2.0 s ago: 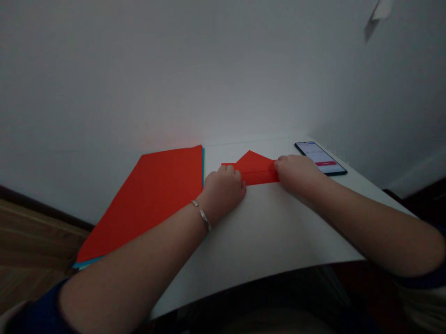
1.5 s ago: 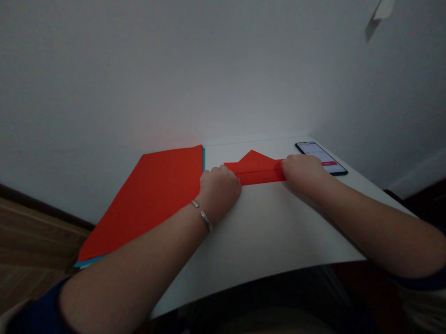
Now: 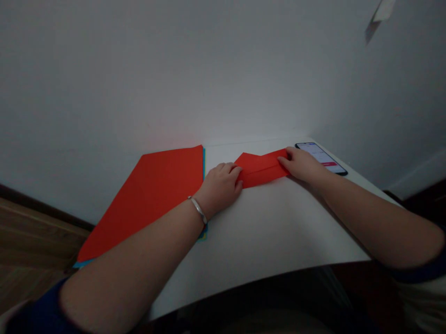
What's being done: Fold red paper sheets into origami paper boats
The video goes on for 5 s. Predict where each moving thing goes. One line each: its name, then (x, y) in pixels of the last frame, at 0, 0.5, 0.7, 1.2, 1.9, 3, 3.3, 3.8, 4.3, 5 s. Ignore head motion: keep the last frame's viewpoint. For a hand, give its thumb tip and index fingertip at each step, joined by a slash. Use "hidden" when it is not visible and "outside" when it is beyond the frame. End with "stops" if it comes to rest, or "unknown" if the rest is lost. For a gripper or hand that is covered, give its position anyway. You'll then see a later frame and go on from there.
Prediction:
folded red paper sheet: (254, 170) (253, 162) (253, 151) (261, 159) (260, 175) (253, 170) (251, 169) (252, 169) (256, 172) (257, 173)
left hand: (241, 182)/(241, 171) (235, 170)/(224, 150) (234, 163)/(234, 157) (245, 168)/(248, 161) (228, 155)/(235, 152) (247, 185)/(247, 182) (241, 177)/(235, 181) (240, 177)/(234, 179) (248, 183)/(243, 185) (244, 180)/(252, 170)
right hand: (279, 158)/(281, 160) (281, 147)/(282, 139) (279, 146)/(282, 141) (265, 169)/(264, 159) (273, 169)/(269, 165) (266, 181)/(261, 179) (270, 172)/(274, 176) (270, 169)/(271, 171) (263, 179)/(264, 181) (264, 176)/(266, 177)

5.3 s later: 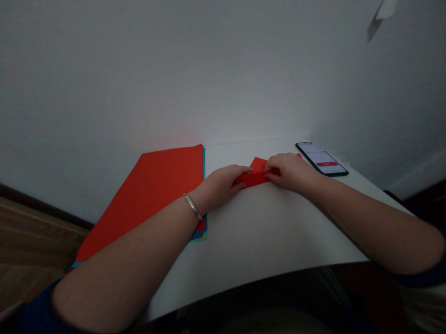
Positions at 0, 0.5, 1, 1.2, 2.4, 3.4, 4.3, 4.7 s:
left hand: (242, 183)/(251, 172) (243, 184)/(252, 170) (243, 184)/(256, 183) (239, 185)/(255, 184) (248, 187)/(245, 187) (250, 192)/(255, 181) stops
right hand: (267, 174)/(269, 176) (267, 175)/(269, 176) (267, 175)/(268, 175) (267, 175)/(268, 175) (263, 173)/(262, 162) (273, 173)/(273, 166) (281, 174)/(281, 170) (274, 174)/(273, 166)

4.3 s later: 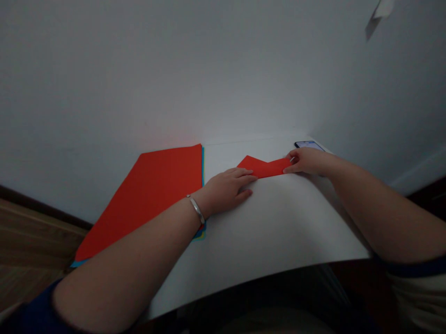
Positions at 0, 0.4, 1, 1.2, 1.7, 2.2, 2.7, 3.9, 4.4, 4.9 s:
left hand: (251, 191)/(257, 178) (251, 191)/(257, 179) (250, 190)/(256, 177) (250, 190)/(256, 177) (250, 191)/(256, 178) (250, 191)/(255, 178) (250, 192)/(254, 178) (252, 182)/(242, 184) (245, 180)/(234, 187) (240, 178)/(229, 184)
right hand: (283, 172)/(283, 167) (276, 171)/(275, 163) (283, 177)/(286, 176) (285, 177)/(288, 178) (279, 170)/(289, 175) (283, 174)/(290, 177) (287, 173)/(290, 174) (279, 169)/(278, 176) (288, 168)/(287, 169) unknown

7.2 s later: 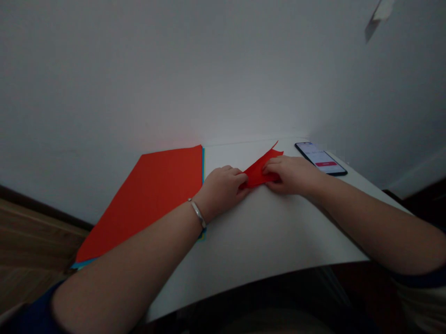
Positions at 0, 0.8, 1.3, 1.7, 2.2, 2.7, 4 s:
left hand: (250, 189)/(243, 187) (248, 183)/(245, 183) (245, 181)/(245, 183) (244, 183)/(243, 185) (244, 186)/(243, 187) (242, 193)/(242, 193) (239, 179)/(234, 183)
right hand: (268, 183)/(267, 179) (257, 182)/(258, 183) (257, 183)/(251, 187) (258, 183)/(251, 184) (261, 186)/(254, 189) (268, 185)/(263, 191) (266, 175)/(265, 170)

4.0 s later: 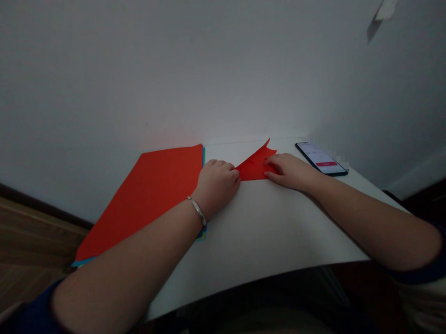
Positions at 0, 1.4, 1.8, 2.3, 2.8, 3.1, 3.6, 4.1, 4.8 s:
folded red paper sheet: (256, 167) (252, 166) (250, 167) (248, 168) (248, 164) stops
left hand: (238, 178)/(234, 181) (252, 189)/(250, 183) (245, 183)/(241, 181) (246, 186)/(246, 178) (248, 185)/(252, 177) (249, 186)/(253, 176) (249, 188)/(255, 179) (251, 190)/(260, 178) (251, 190)/(258, 182)
right hand: (265, 173)/(265, 169) (268, 177)/(264, 175) (268, 179)/(268, 180) (272, 183)/(262, 181) (265, 185)/(261, 183) (264, 179)/(264, 180) (262, 177)/(264, 178) (262, 175)/(266, 177) (270, 177)/(267, 181)

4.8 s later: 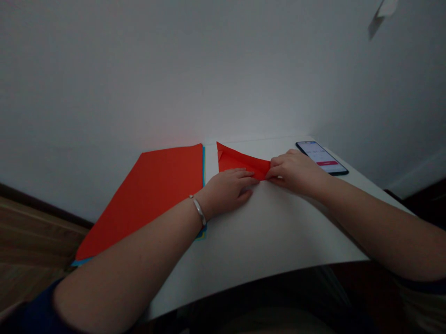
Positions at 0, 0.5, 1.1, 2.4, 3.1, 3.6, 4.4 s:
folded red paper sheet: (245, 163) (245, 164) (244, 164) (243, 165) (242, 164) (246, 173) (246, 174)
left hand: (251, 191)/(258, 182) (251, 191)/(258, 182) (252, 190)/(261, 180) (249, 190)/(254, 184) (252, 190)/(262, 179) (236, 174)/(235, 165) (229, 177)/(228, 171)
right hand: (270, 177)/(267, 181) (272, 178)/(270, 185) (267, 180)/(266, 182) (271, 174)/(280, 177) (267, 172)/(264, 172) (270, 169)/(266, 172) (276, 165)/(269, 168)

